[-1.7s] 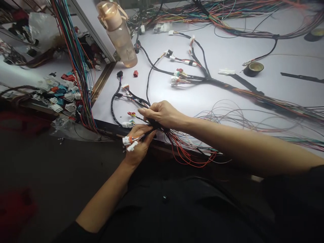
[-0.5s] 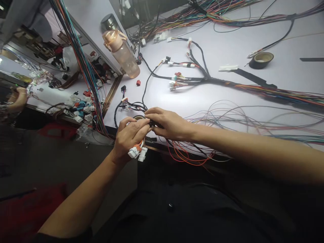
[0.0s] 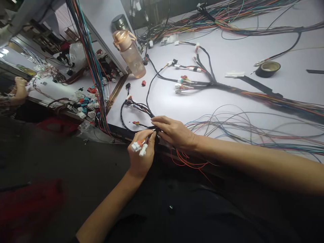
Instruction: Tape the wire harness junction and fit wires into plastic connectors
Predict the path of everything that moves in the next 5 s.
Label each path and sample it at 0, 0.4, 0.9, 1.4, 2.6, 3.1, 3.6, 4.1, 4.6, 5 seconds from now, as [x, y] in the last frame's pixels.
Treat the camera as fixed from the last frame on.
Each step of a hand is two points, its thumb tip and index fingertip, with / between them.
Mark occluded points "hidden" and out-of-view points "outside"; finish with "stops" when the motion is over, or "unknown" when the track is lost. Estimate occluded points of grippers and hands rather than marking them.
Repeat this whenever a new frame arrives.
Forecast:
branched wire harness with connectors: [156, 128] [160, 126] [159, 123] [158, 127] [152, 127] [150, 130] [152, 125] [153, 122] [154, 130] [154, 131]
black tape roll: [151, 126] [156, 130] [161, 134] [167, 131] [145, 116] [143, 118] [148, 133] [150, 133] [153, 142] [158, 125]
left hand: [155, 134]/[156, 132] [155, 127]/[155, 127] [155, 128]/[150, 129] [152, 130]/[151, 133] [146, 127]/[149, 126] [148, 132]/[148, 131] [147, 123]/[147, 122] [145, 118]/[146, 118] [147, 126]/[149, 127] [146, 127]/[149, 127]
right hand: [160, 131]/[151, 124] [162, 134]/[160, 122] [162, 132]/[159, 121] [171, 130]/[169, 131] [148, 120]/[151, 119] [148, 126]/[143, 126] [155, 149]/[152, 148] [155, 142]/[153, 142] [157, 148]/[157, 151] [156, 132]/[163, 128]

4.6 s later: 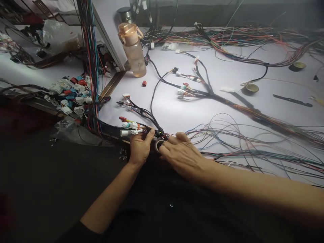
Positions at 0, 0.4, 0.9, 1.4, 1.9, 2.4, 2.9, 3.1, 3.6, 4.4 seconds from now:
branched wire harness with connectors: [160, 134] [162, 135] [161, 134] [160, 134] [161, 129] [160, 125] [160, 131] [161, 134] [164, 132] [164, 132]
black tape roll: [160, 146] [169, 129] [146, 116] [150, 127] [160, 136] [159, 133] [163, 145] [164, 149] [178, 131] [181, 125]
left hand: [154, 129]/[154, 130] [154, 130]/[154, 130] [155, 132]/[153, 132] [154, 135]/[154, 132] [155, 128]/[154, 126] [153, 121]/[154, 127] [156, 126]/[154, 138] [156, 129]/[157, 133] [161, 129]/[165, 130] [160, 130]/[166, 129]
right hand: [165, 152]/[165, 155] [169, 136]/[174, 132] [151, 120]/[152, 123] [160, 121]/[153, 117] [160, 175]/[152, 156] [160, 155]/[155, 138] [160, 166]/[158, 163] [164, 159]/[164, 156] [177, 137]/[170, 132] [183, 129]/[175, 126]

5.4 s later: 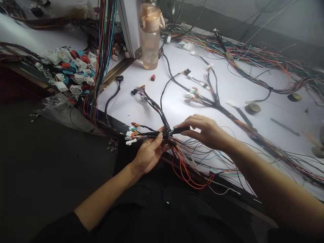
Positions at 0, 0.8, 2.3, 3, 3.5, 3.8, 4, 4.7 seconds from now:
branched wire harness with connectors: [167, 134] [174, 134] [169, 129] [168, 132] [171, 132] [171, 135] [169, 136] [173, 133]
black tape roll: [184, 128] [184, 135] [161, 141] [178, 132] [178, 136] [167, 134] [178, 124] [182, 138]
left hand: [163, 134]/[168, 126] [167, 130]/[175, 122] [169, 122]/[174, 126] [167, 128]/[172, 125] [169, 128]/[174, 124] [175, 135]/[170, 138] [169, 130]/[174, 129] [169, 128]/[176, 121]
right hand: [182, 134]/[177, 129] [179, 140]/[172, 140] [175, 151]/[173, 135] [177, 132]/[176, 132] [174, 139]/[177, 137] [167, 136]/[167, 135] [175, 126]/[176, 125] [179, 147]/[181, 147]

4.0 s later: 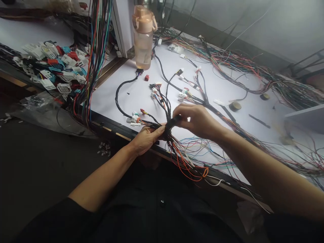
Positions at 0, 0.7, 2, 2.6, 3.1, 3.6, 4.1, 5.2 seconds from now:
branched wire harness with connectors: [168, 132] [172, 129] [170, 122] [170, 126] [171, 130] [170, 132] [175, 135] [166, 137]
black tape roll: [176, 120] [180, 134] [159, 139] [182, 127] [180, 125] [180, 131] [187, 135] [182, 129]
left hand: [168, 127]/[171, 126] [168, 124]/[174, 118] [172, 118]/[172, 123] [168, 120]/[172, 118] [171, 128]/[174, 130] [173, 137]/[175, 135] [177, 141]/[177, 140] [176, 144]/[174, 138]
right hand: [173, 122]/[174, 121] [177, 142]/[179, 142] [162, 142]/[162, 142] [183, 128]/[183, 128] [179, 124]/[179, 124] [180, 128]/[179, 131] [184, 130]/[180, 134] [175, 137]/[177, 135]

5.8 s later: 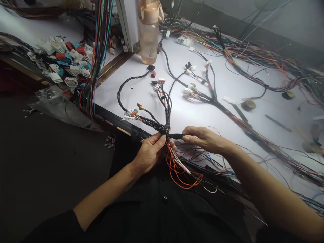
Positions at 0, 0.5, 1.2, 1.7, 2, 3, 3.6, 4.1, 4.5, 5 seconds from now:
branched wire harness with connectors: [166, 132] [170, 130] [170, 118] [169, 122] [167, 124] [170, 128] [175, 104] [169, 108] [171, 114] [169, 114]
black tape roll: [186, 137] [177, 137] [160, 131] [161, 139] [178, 135] [180, 129] [171, 118] [170, 119] [170, 121] [170, 123]
left hand: [168, 137]/[172, 133] [169, 132]/[175, 130] [173, 114]/[173, 120] [172, 119]/[175, 123] [169, 123]/[174, 123] [170, 129]/[172, 124] [181, 103]/[180, 106] [166, 117]/[161, 114] [188, 120]/[186, 126] [186, 124]/[181, 129]
right hand: [181, 139]/[183, 142] [174, 137]/[169, 144] [164, 150]/[161, 144] [154, 154]/[151, 150] [176, 148]/[174, 143] [186, 129]/[182, 126] [178, 119]/[176, 122] [183, 126]/[180, 127] [179, 134]/[176, 131] [172, 117]/[174, 123]

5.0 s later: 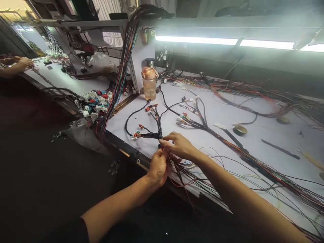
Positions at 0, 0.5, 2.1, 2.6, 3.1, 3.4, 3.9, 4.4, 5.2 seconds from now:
black tape roll: [162, 145] [168, 145] [171, 143] [165, 147] [157, 152] [176, 147] [181, 146] [173, 147] [174, 147]
right hand: [162, 140]/[166, 145] [168, 132]/[165, 141] [159, 158]/[159, 159] unknown

